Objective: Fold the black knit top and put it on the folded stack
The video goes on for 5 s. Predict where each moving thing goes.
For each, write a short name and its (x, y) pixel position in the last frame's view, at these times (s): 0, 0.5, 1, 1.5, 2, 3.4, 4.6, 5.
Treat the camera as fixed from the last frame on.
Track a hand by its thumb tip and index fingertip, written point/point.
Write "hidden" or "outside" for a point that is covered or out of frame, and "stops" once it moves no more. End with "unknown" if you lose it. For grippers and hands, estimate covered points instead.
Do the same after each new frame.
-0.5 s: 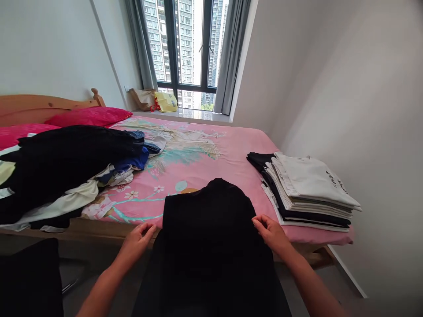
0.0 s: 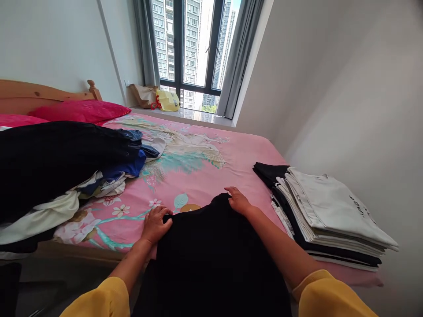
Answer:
black knit top: (215, 262) (213, 264) (215, 267) (215, 266) (214, 265) (214, 256) (213, 249) (214, 249)
right hand: (231, 199)/(225, 192) (248, 233)/(242, 232) (233, 221)/(237, 215) (232, 215)/(230, 210) (225, 200)/(220, 199) (229, 196)/(229, 197) (226, 188)/(225, 192) (229, 185)/(227, 183)

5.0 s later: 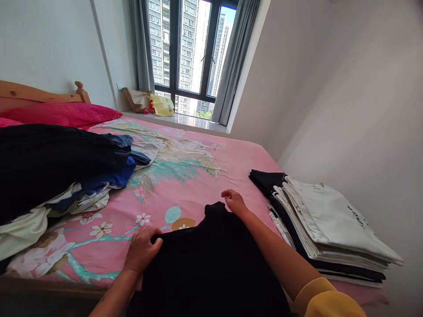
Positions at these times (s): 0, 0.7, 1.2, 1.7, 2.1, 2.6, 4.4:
black knit top: (210, 271) (210, 273) (207, 279) (222, 243) (217, 246) (218, 245) (285, 222)
left hand: (159, 238)/(161, 236) (158, 237)/(161, 234) (162, 233)/(163, 231) (179, 192)/(178, 191) (166, 228)/(162, 221) (171, 294)/(165, 287) (179, 190)/(177, 184)
right hand: (227, 196)/(224, 193) (225, 196)/(225, 197) (229, 201)/(227, 203) (253, 172)/(253, 173) (268, 222)/(265, 216) (275, 302)/(269, 294) (373, 207)/(373, 212)

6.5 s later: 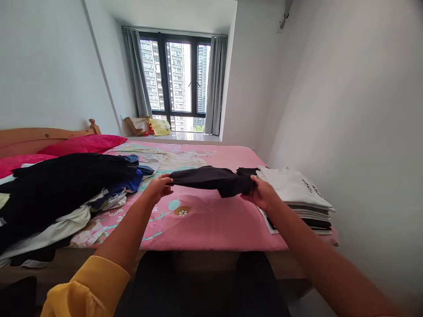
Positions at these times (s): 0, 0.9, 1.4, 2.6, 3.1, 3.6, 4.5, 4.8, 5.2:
black knit top: (213, 180) (209, 212) (209, 211) (207, 210) (207, 215) (206, 213) (205, 210) (201, 208) (207, 212)
left hand: (174, 175)/(174, 175) (177, 233)/(171, 229) (177, 235)/(171, 230) (186, 183)/(187, 183) (181, 187)/(181, 188) (189, 195)/(188, 191) (187, 197)/(185, 191) stops
right hand: (247, 185)/(244, 186) (250, 230)/(253, 242) (249, 218)/(251, 213) (220, 209)/(219, 204) (220, 209)/(219, 205) (220, 209)/(219, 205) (219, 180)/(220, 180) (218, 176)/(219, 176) (225, 186)/(228, 183)

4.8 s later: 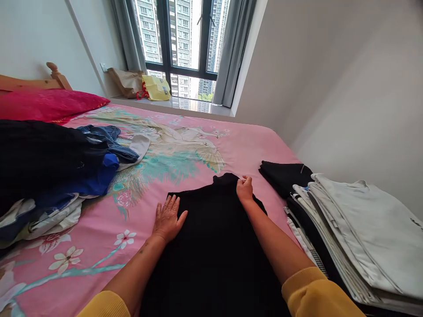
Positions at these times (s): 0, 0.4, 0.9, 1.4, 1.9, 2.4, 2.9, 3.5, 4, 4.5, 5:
black knit top: (208, 247) (217, 252) (219, 260) (216, 251) (218, 264) (232, 287) (232, 286) (230, 281) (225, 266) (220, 235) (220, 233)
left hand: (184, 211)/(179, 198) (185, 210)/(180, 197) (186, 209)/(180, 196) (251, 264)/(245, 237) (143, 306)/(142, 292) outside outside outside/(152, 316) (133, 314)/(163, 300) (162, 266)/(151, 278) (164, 262)/(156, 264)
right hand: (237, 181)/(236, 178) (246, 198)/(250, 190) (263, 229)/(265, 213) (256, 248)/(256, 229) (257, 255)/(258, 235) outside outside outside (311, 315)/(286, 298) (283, 257)/(280, 257) (288, 260)/(287, 255)

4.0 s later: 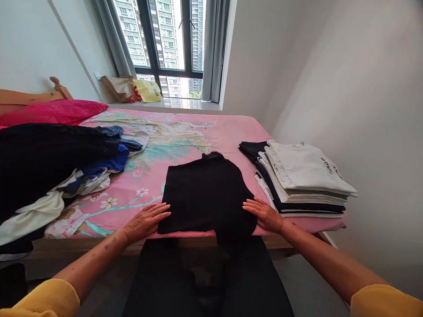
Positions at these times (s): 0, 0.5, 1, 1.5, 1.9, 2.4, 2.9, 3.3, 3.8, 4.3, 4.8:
black knit top: (207, 195) (204, 183) (205, 183) (205, 183) (202, 182) (206, 181) (206, 181) (207, 182) (206, 182) (206, 190) (204, 192)
left hand: (155, 220)/(171, 214) (169, 199)/(163, 207) (170, 199)/(165, 202) (170, 203)/(172, 199) (195, 209)/(199, 201) (210, 203)/(211, 193) (190, 203)/(190, 192) (169, 212)/(173, 201) (162, 209)/(172, 202) (197, 213)/(204, 203) (219, 208)/(217, 193)
right hand: (257, 215)/(243, 208) (245, 191)/(244, 194) (248, 193)/(249, 192) (245, 202)/(239, 196) (238, 181)/(237, 175) (218, 202)/(218, 191) (241, 205)/(242, 191) (256, 209)/(250, 197) (255, 203)/(246, 196) (224, 209)/(218, 203) (232, 189)/(229, 184)

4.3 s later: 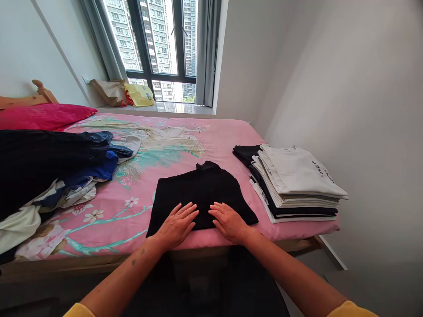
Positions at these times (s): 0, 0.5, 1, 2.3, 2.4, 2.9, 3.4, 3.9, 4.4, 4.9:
black knit top: (200, 198) (198, 200) (200, 201) (199, 205) stops
left hand: (190, 223)/(198, 213) (214, 217)/(211, 200) (167, 193)/(162, 187) (165, 182)/(162, 182) (165, 182)/(159, 182) (163, 184)/(160, 185) (158, 195)/(164, 191) (158, 194)/(162, 191) (167, 203)/(170, 197) (167, 205)/(171, 198)
right hand: (219, 219)/(212, 212) (227, 195)/(224, 190) (231, 181)/(229, 180) (227, 176)/(230, 173) (228, 175)/(230, 174) (230, 178)/(231, 175) (232, 184)/(231, 182) (230, 181)/(230, 181) (220, 177)/(220, 172) (233, 189)/(230, 188)

